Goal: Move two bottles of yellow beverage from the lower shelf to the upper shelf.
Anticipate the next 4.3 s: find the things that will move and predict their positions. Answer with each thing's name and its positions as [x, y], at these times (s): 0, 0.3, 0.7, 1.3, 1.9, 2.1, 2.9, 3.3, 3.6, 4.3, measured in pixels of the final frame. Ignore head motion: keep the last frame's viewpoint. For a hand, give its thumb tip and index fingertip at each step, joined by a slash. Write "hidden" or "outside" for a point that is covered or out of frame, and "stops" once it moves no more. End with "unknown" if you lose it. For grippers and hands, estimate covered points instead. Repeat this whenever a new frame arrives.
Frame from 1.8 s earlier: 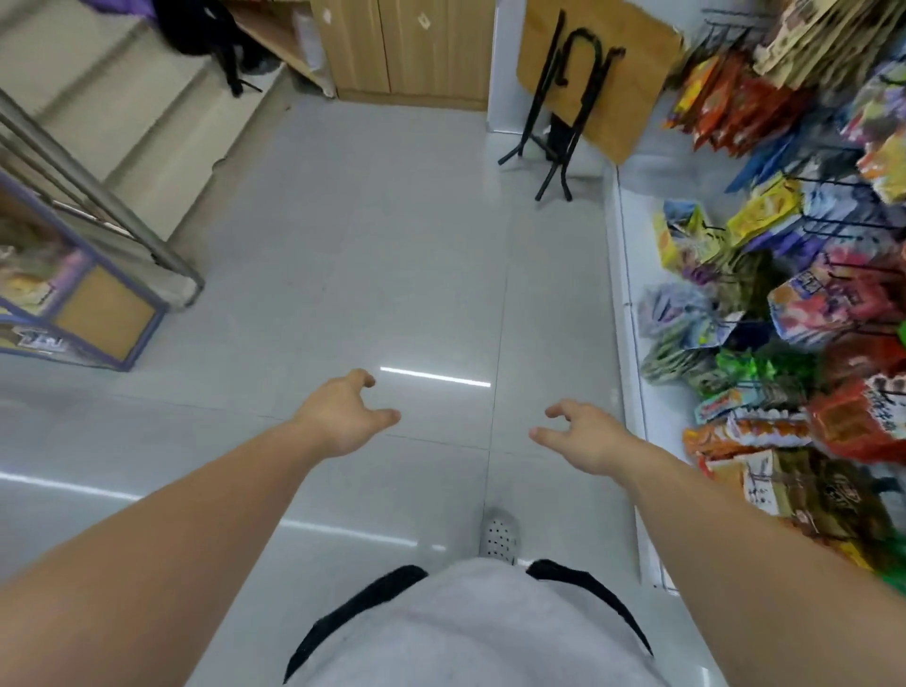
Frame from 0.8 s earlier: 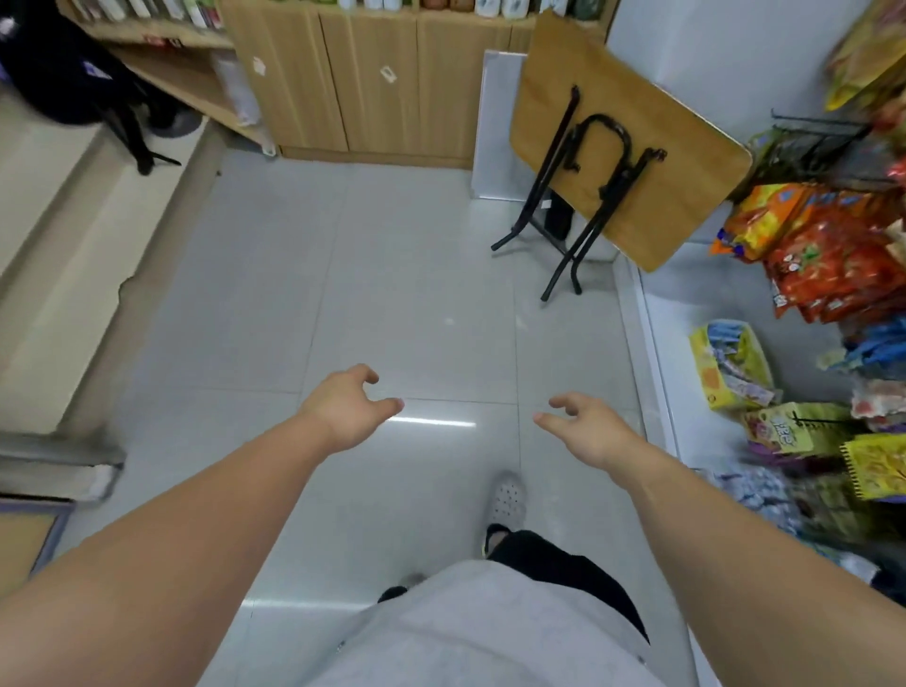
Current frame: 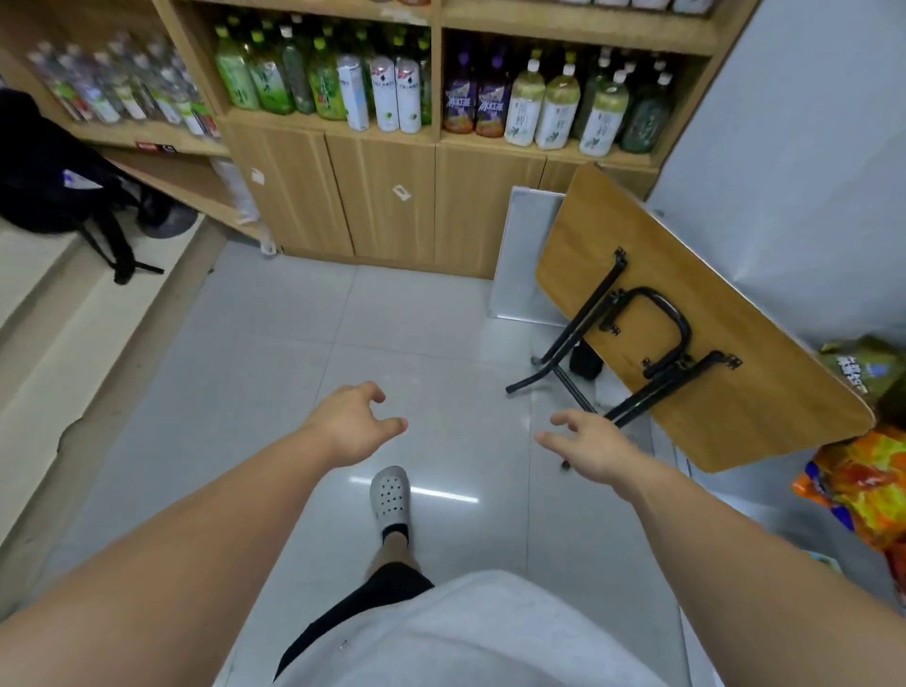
yellow tea bottle with white leaf label: [525, 103] [525, 103] [525, 103] [525, 103] [525, 103] [523, 113] [523, 126] [511, 133] [513, 92] outside
yellow tea bottle with white leaf label: [559, 106] [559, 106] [559, 106] [559, 106] [559, 106] [559, 115] [555, 130] [564, 139] [583, 113] [612, 13]
left hand: [405, 420]/[380, 397] [397, 278]/[380, 268] [434, 174]/[418, 173] [504, 114]/[489, 115] [526, 102]/[516, 91] [531, 92]/[519, 80] [527, 111]/[522, 105] [522, 117]/[514, 99] [528, 74]/[519, 49] outside
right hand: [534, 428]/[550, 415] [514, 299]/[534, 303] [523, 201]/[537, 210] [557, 148]/[575, 156] [549, 109]/[565, 111] [552, 97]/[570, 98] [551, 119]/[570, 104] [555, 122]/[576, 106] [573, 94]/[596, 76] outside

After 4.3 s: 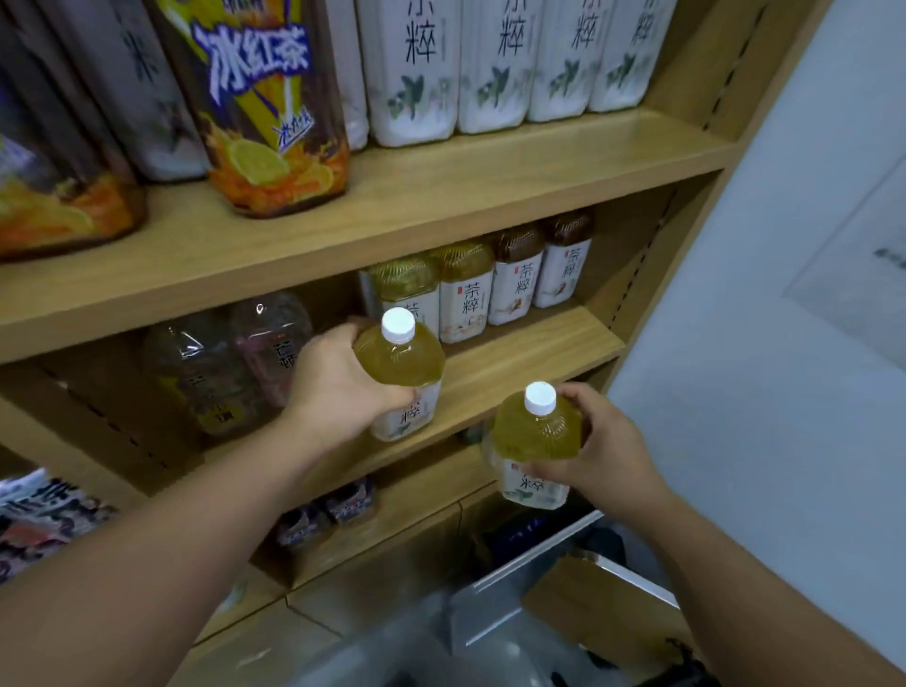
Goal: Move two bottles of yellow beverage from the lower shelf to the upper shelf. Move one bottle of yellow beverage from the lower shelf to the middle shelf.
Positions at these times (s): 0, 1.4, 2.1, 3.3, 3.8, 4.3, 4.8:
yellow tea bottle with white leaf label: [402, 375] [541, 39] [554, 34] [560, 28] [585, 79] stops
yellow tea bottle with white leaf label: [537, 445] [688, 33] [672, 23] [674, 2] [649, 103] stops
left hand: [418, 394]/[390, 334] outside [605, 66]/outside [613, 73]/outside [618, 53]/outside [577, 403]/[572, 381] [527, 443]/[508, 425]
right hand: [518, 471]/[542, 394] outside [688, 106]/[782, 4] [651, 98]/[709, 7] [684, 141]/[716, 80] [618, 391]/[617, 377] [538, 429]/[536, 410]

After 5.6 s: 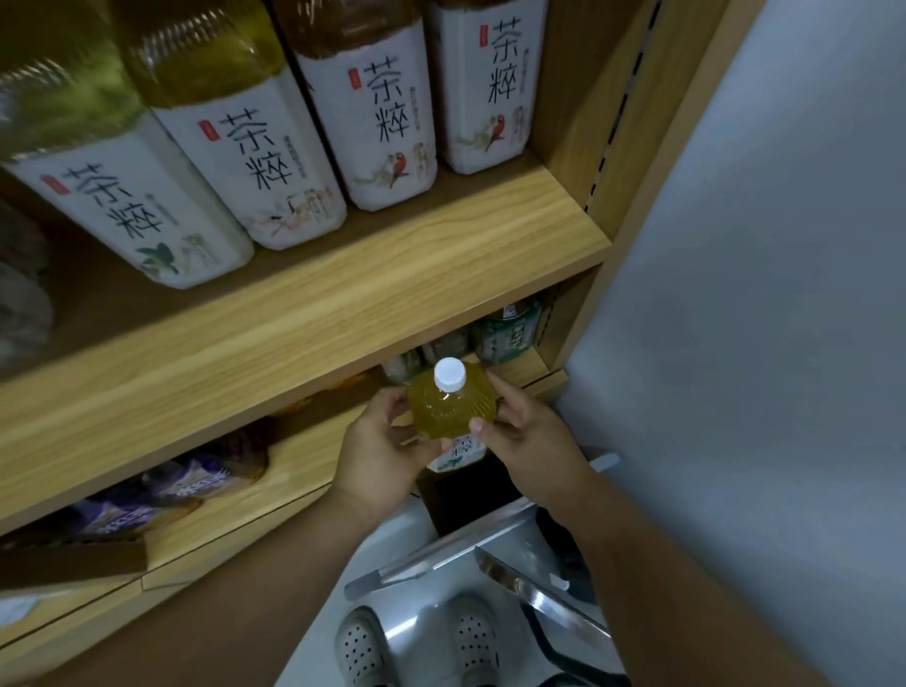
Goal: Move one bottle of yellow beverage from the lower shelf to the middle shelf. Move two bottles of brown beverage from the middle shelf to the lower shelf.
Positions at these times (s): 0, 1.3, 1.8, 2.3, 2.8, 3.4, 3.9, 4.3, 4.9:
smaller yellow tea bottle with white leaf label: [452, 411] [124, 283] [162, 230] [155, 226] [171, 242] stops
left hand: [450, 447]/[421, 394] [58, 318]/outside [71, 245]/[61, 215] [35, 238]/[45, 226] unknown
right hand: [476, 424]/[470, 372] [136, 309]/[140, 159] [185, 284]/[200, 199] [162, 283]/[191, 213] unknown

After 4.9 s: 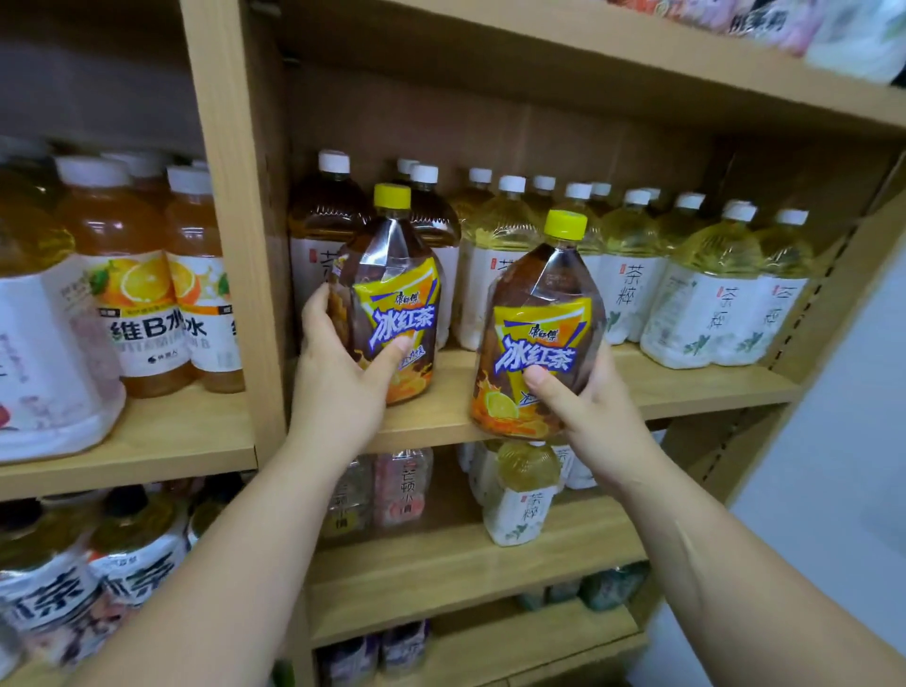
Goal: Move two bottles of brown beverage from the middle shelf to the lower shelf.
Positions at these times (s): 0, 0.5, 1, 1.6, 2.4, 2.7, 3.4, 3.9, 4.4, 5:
brown iced tea bottle with yellow cap: [386, 297] [426, 359] [480, 659] outside [444, 662] [458, 653] [460, 637] [458, 624] [459, 621] [462, 634]
brown iced tea bottle with yellow cap: [541, 329] [630, 524] [682, 685] outside [512, 641] [512, 647] [515, 645] [506, 620] [504, 614] [507, 628]
left hand: [406, 340]/[330, 284] [466, 435]/[392, 365] outside/[453, 655] outside outside/[421, 658] outside/[431, 647] [465, 669]/[429, 645] [466, 653]/[429, 634] [447, 650]/[452, 621] [458, 678]/[453, 630]
right hand: [519, 370]/[545, 325] [612, 578]/[624, 497] outside/[662, 647] outside/[544, 666] [504, 641]/[519, 612] [499, 654]/[516, 611] [509, 645]/[516, 628] [505, 623]/[516, 604] [507, 616]/[515, 598] [511, 628]/[529, 610]

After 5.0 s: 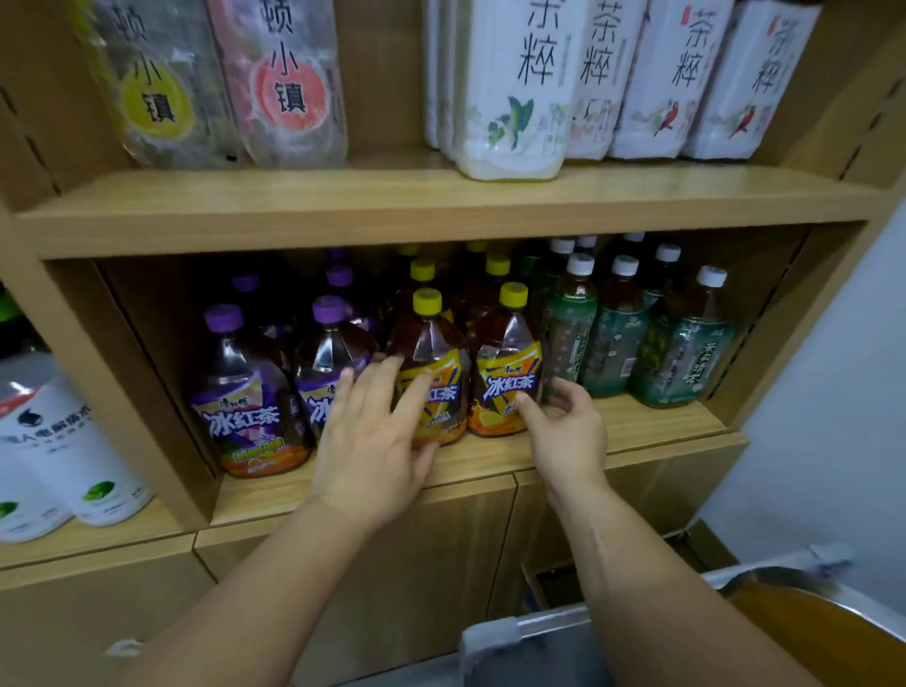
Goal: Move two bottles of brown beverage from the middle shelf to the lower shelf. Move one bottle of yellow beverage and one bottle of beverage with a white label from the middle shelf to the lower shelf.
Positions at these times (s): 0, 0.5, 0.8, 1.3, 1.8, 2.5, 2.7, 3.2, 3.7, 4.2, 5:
left hand: [428, 452]/[418, 378] [338, 407]/[331, 317] unknown
right hand: [520, 395]/[550, 380] [541, 230]/[567, 241] unknown

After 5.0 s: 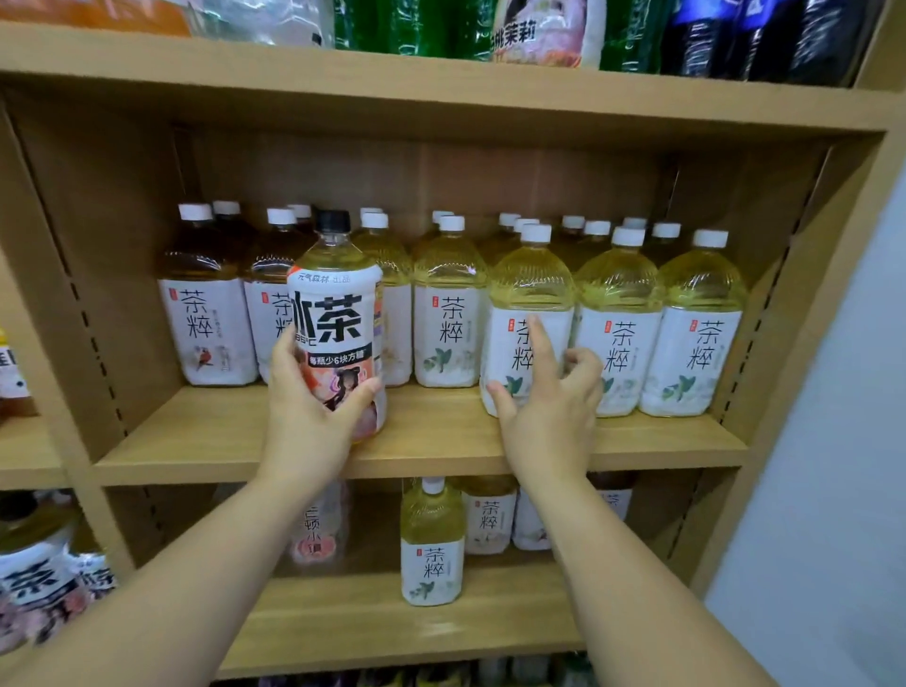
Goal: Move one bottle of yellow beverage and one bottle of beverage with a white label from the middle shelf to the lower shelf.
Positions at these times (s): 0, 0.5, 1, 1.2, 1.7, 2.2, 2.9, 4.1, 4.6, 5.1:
black-capped peach tea bottle with white label: [337, 326] [316, 336] [7, 538] outside outside outside outside [620, 684] [617, 649] [509, 637]
yellow tea bottle with white crane label: outside outside outside outside outside outside outside [503, 585] [503, 537] [504, 515]
left hand: [378, 382]/[306, 321] [354, 406]/[288, 333] [35, 646]/outside outside outside outside outside [510, 525]/[498, 519] [501, 482]/[486, 495] [496, 642]/[484, 558]
right hand: [494, 380]/[537, 319] [438, 396]/[468, 355] outside/[45, 486] outside outside outside outside/[18, 582] outside/[627, 632] [594, 679]/[621, 606] [489, 684]/[514, 581]

